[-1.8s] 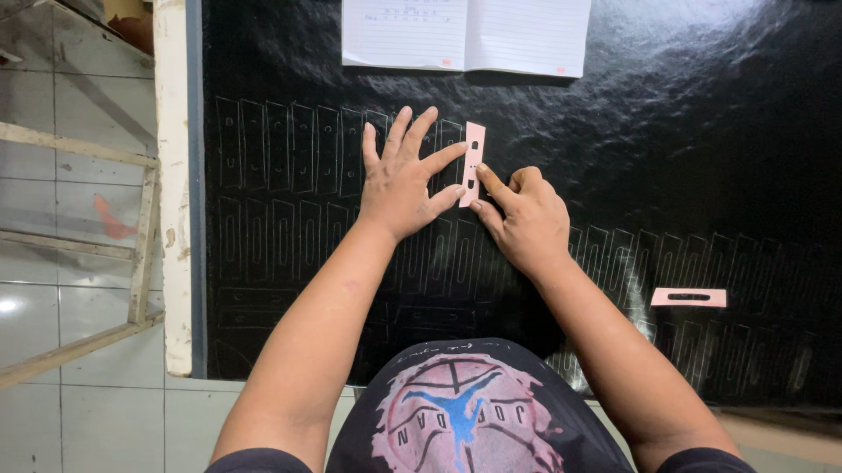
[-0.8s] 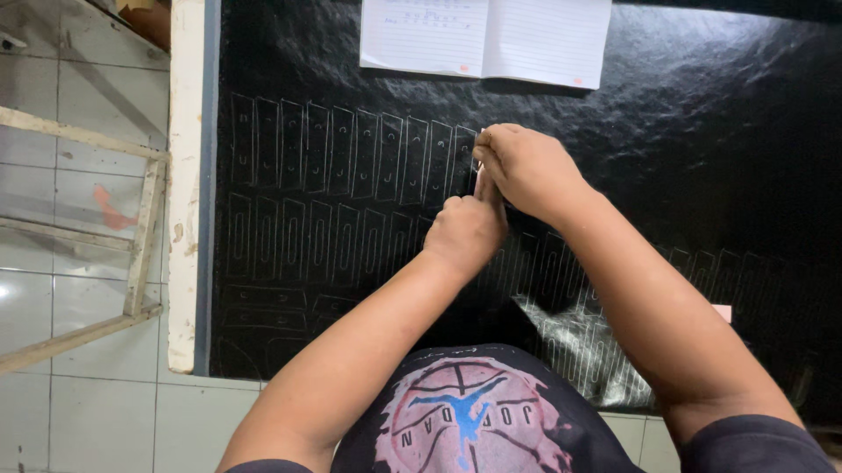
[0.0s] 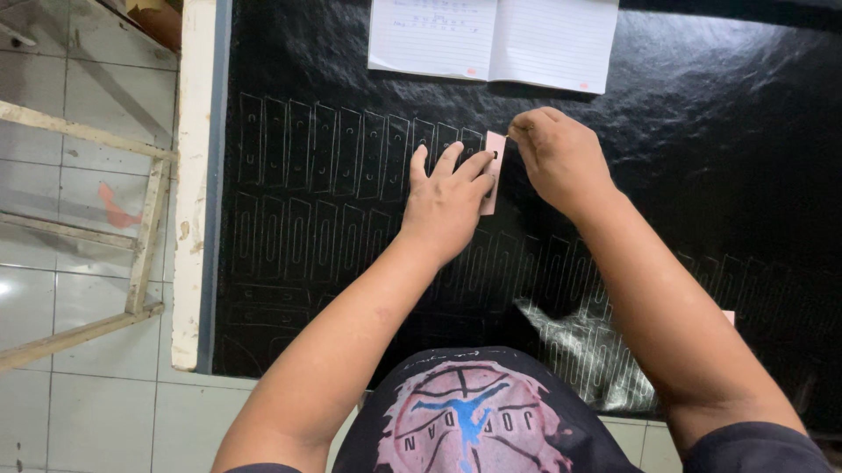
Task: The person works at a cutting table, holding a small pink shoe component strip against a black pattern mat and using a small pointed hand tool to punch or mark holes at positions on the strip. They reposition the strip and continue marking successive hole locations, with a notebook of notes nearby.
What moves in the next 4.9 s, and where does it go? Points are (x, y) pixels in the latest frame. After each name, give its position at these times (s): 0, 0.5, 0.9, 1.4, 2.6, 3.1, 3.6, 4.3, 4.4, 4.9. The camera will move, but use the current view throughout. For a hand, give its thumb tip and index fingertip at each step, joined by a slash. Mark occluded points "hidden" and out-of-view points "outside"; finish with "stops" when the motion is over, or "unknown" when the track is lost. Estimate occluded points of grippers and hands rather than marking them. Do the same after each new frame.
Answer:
pink template strip with two holes: (492, 172) (492, 172) (491, 174) (491, 173) (492, 174) (490, 173) (491, 173) (492, 174) (500, 176) (514, 181)
thin pointed marking tool: (510, 135) (502, 208) (500, 212) (490, 196) (506, 154) (508, 153) (503, 191) (517, 201) (519, 202) (529, 209)
left hand: (478, 196)/(491, 174) (480, 200)/(486, 185) (479, 199)/(483, 191) (479, 214)/(483, 191) (474, 218)/(483, 192) (474, 218)/(484, 192) (476, 218)/(483, 190) (480, 223)/(494, 172) (487, 223)/(503, 170) (498, 213)/(515, 183)
right hand: (507, 127)/(512, 121) (506, 211)/(508, 204) (500, 222)/(500, 214) (492, 206)/(493, 198) (510, 157)/(513, 151) (508, 159)/(512, 152) (506, 190)/(510, 183) (544, 191)/(538, 185) (542, 200)/(537, 187) (513, 224)/(521, 186)

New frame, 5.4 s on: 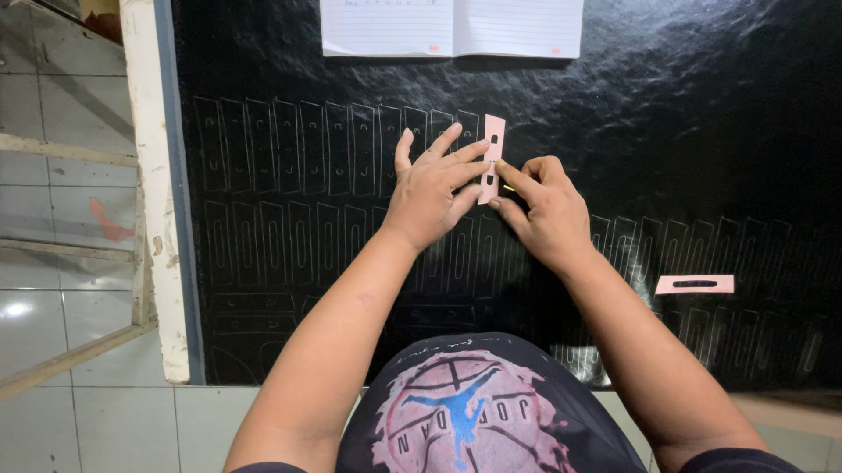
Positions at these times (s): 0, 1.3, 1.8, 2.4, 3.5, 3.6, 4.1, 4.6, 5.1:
thin pointed marking tool: (509, 188) (508, 125) (508, 123) (509, 120) (491, 204) (488, 204) (504, 146) (509, 138) (520, 160)
left hand: (479, 190)/(488, 169) (483, 196)/(488, 173) (482, 198)/(483, 175) (483, 196)/(489, 173) (468, 202)/(484, 183) (472, 210)/(483, 185) (484, 200)/(486, 144) (483, 202)/(492, 161) (483, 202)/(484, 177)
right hand: (493, 204)/(499, 165) (512, 137)/(515, 133) (485, 125)/(489, 117) (513, 118)/(517, 111) (493, 213)/(494, 205) (492, 211)/(493, 202) (506, 148)/(508, 142) (510, 141)/(514, 134) (517, 159)/(516, 156)

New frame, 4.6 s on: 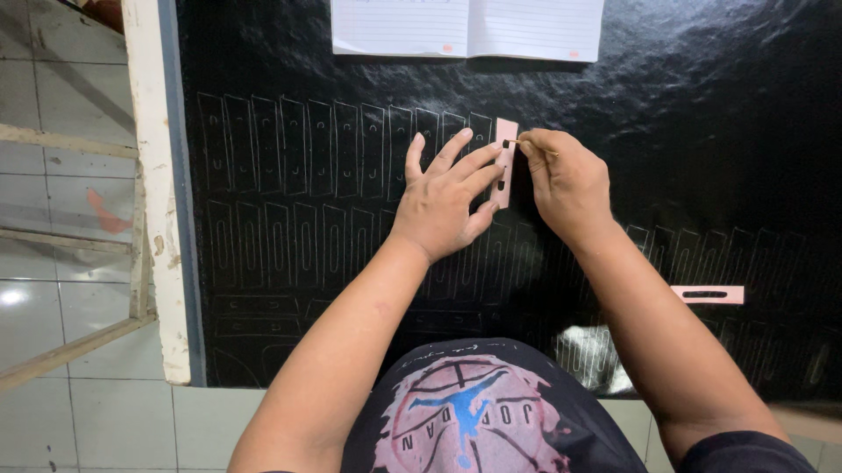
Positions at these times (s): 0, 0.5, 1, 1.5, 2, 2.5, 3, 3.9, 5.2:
pink template strip with two holes: (504, 163) (503, 164) (504, 164) (503, 163) (503, 163) (501, 162) (494, 161) (491, 160) (525, 172)
thin pointed marking tool: (522, 142) (532, 165) (515, 168) (515, 189) (514, 188) (621, 253) (716, 312) (709, 311) (544, 195)
left hand: (492, 206)/(502, 165) (492, 207)/(494, 181) (492, 205)/(496, 179) (493, 206)/(493, 183) (491, 207)/(493, 180) (494, 208)/(495, 156) (488, 204)/(490, 154) (485, 207)/(488, 158) (510, 193)/(513, 160)
right hand: (523, 145)/(527, 138) (529, 164)/(528, 160) (523, 168)/(523, 164) (519, 190)/(518, 184) (516, 191)/(521, 184) (614, 227)/(607, 210) (706, 305)/(717, 303) (696, 309)/(710, 303) (526, 219)/(535, 171)

